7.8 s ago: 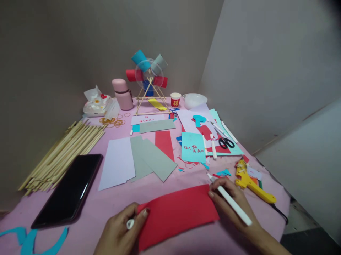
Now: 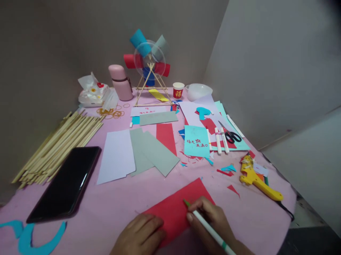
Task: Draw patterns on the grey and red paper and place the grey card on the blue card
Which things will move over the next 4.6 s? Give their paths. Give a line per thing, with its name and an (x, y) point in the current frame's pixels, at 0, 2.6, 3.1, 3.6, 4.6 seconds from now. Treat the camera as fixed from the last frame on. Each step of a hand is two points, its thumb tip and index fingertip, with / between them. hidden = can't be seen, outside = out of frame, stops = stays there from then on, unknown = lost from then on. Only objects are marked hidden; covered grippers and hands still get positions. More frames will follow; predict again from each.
red paper sheet: (176, 210) hidden (161, 187) (168, 188) (178, 202)
white marker with green band: (210, 228) (223, 200) (224, 192) (237, 188) (217, 198)
right hand: (190, 215)/(191, 217) (207, 183)/(203, 177) (198, 174)/(203, 172) (219, 167)/(215, 167) (191, 186)/(195, 187)

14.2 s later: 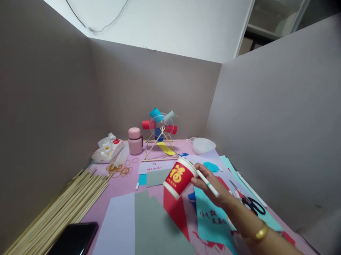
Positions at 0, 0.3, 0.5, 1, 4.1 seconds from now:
white marker with green band: (206, 182) outside outside outside outside
red paper cup with gold character: (179, 178) outside outside outside (190, 154)
right hand: (191, 179)/(195, 176) outside/(201, 245) outside/(205, 249) (202, 248)/(205, 244) (237, 246)/(239, 251)

